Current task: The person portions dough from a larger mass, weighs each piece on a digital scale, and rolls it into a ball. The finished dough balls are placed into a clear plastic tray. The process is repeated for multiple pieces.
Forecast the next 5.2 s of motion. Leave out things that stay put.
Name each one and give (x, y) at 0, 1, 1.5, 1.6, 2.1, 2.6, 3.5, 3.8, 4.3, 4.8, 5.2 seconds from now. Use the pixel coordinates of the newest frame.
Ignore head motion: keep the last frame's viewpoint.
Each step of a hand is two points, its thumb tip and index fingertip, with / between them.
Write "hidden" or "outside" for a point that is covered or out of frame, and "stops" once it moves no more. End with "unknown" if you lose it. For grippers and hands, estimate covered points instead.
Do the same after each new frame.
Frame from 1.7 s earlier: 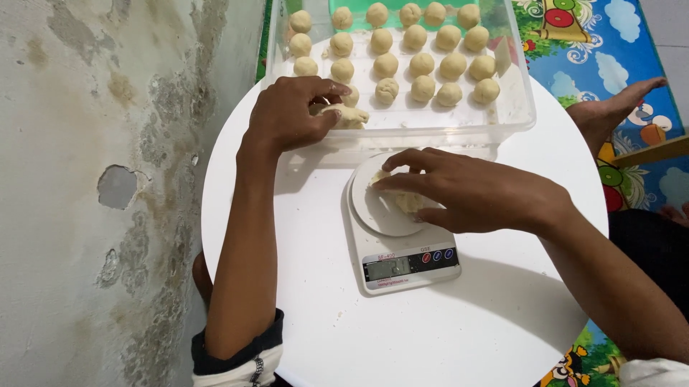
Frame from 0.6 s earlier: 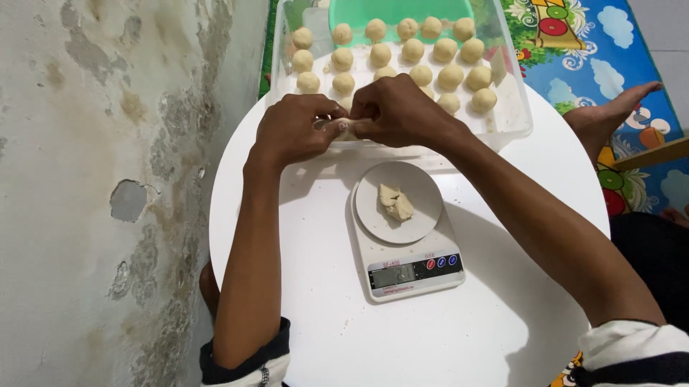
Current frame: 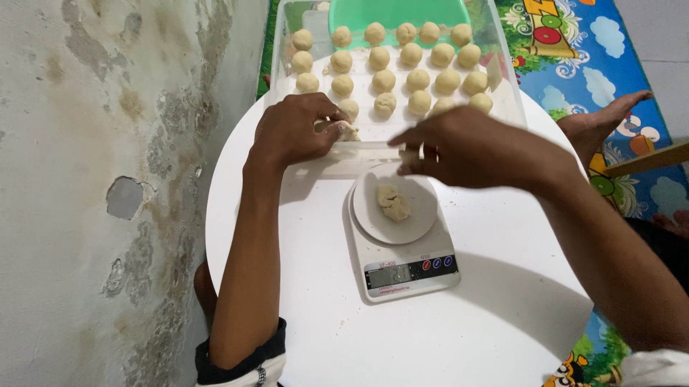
small dough portion: (393, 203) (393, 203) (393, 203) (393, 203) (393, 203) hidden hidden hidden (404, 192) (416, 170) (407, 191)
left hand: (337, 129)/(344, 123) (335, 123)/(342, 120) (337, 120)/(337, 118) (337, 120)/(338, 117) (357, 125)/(347, 130) (377, 167)/(354, 137) (411, 185)/(426, 154) (354, 164)/(342, 207) (400, 181)/(394, 124) (415, 198)/(416, 145) (402, 187)/(392, 193)
right hand: (402, 171)/(391, 150) (436, 130)/(428, 126) (433, 142)/(429, 144) (435, 143)/(428, 145) (413, 246)/(383, 188) (376, 230)/(395, 226) (428, 149)/(406, 107) (426, 171)/(405, 161) (398, 202)/(392, 142) (412, 196)/(421, 179) (403, 214)/(431, 195)

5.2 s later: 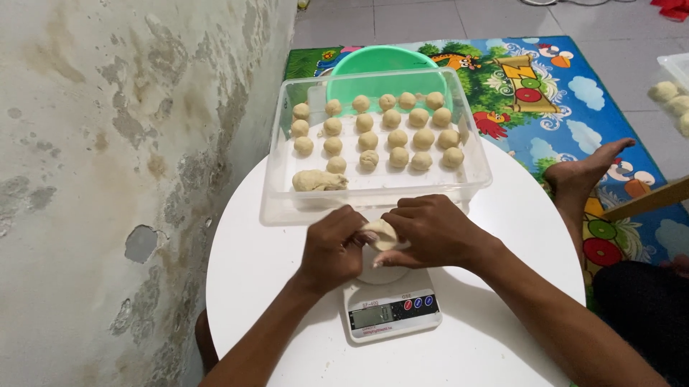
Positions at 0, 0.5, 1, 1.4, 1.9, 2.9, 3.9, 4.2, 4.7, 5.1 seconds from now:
small dough portion: (379, 234) (377, 230) (386, 226) (380, 231) (376, 221) (376, 233) (379, 226) (387, 214) (371, 233) (370, 229)
left hand: (374, 231)/(367, 237) (379, 240)/(382, 216) (382, 252)/(382, 203) (361, 227)/(367, 227) (362, 217)/(361, 189) (375, 236)/(380, 223) (366, 219)/(369, 224) (387, 246)/(387, 195) (370, 225)/(376, 236) (364, 233)/(382, 221)
right hand: (376, 256)/(403, 238) (383, 232)/(407, 247) (390, 226)/(414, 241) (399, 214)/(401, 254) (377, 232)/(398, 243) (377, 245)/(396, 240) (374, 251)/(401, 232) (387, 220)/(424, 236) (393, 218)/(416, 230) (382, 232)/(406, 240)

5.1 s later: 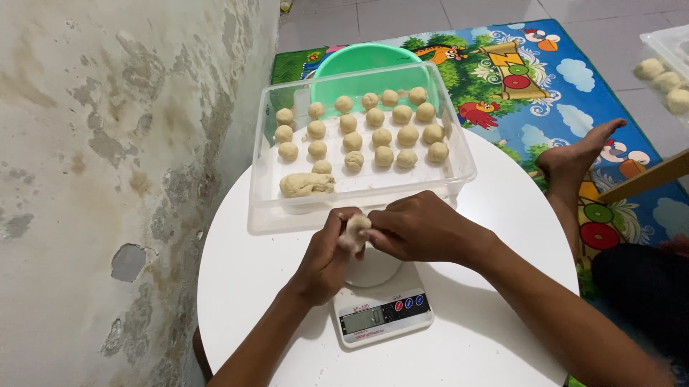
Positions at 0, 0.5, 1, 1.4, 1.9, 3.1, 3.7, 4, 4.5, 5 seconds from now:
small dough portion: (356, 231) hidden hidden hidden (351, 211) (368, 209) (365, 211) (368, 203) (370, 208) (353, 206)
left hand: (346, 237)/(366, 222) (339, 221)/(353, 254) (347, 207)/(358, 238) (325, 168)/(334, 212) (315, 179)/(361, 153) (370, 220)/(380, 190) (358, 203)/(367, 210) (359, 216)/(366, 181) (366, 216)/(369, 198) (372, 212)/(367, 189)
right hand: (368, 234)/(393, 240) (367, 252)/(402, 248) (373, 236)/(406, 232) (359, 225)/(382, 219) (350, 229)/(340, 196) (361, 213)/(372, 206) (364, 224)/(381, 212) (372, 207)/(386, 216) (381, 191)/(399, 220) (389, 176)/(408, 216)

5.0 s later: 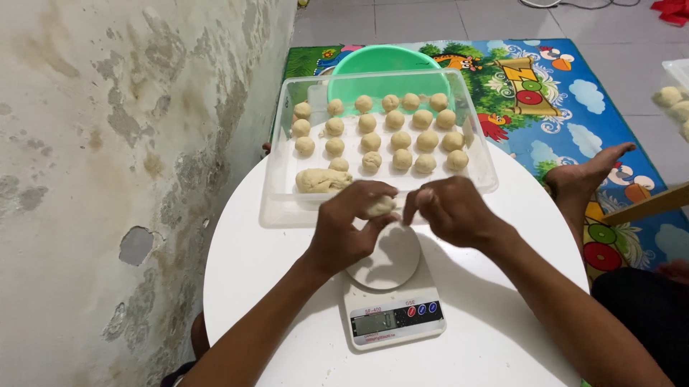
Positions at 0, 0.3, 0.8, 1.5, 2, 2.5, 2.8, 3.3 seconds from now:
small dough portion: (379, 207) (356, 217) (367, 229) (369, 232) (370, 230) (370, 226) (371, 230) (389, 201)
left hand: (398, 216)/(396, 192) (385, 203)/(368, 224) (380, 219)/(363, 235) (382, 221)/(364, 237) (382, 225)/(366, 236) (385, 227)/(364, 234) (380, 226)/(365, 234) (367, 193)/(392, 212)
right hand: (421, 181)/(431, 222) (439, 171)/(421, 217) (391, 234)/(384, 212) (388, 230)/(379, 229) (382, 227)/(375, 231) (375, 234)/(368, 227) (378, 229)/(369, 232) (397, 218)/(388, 181)

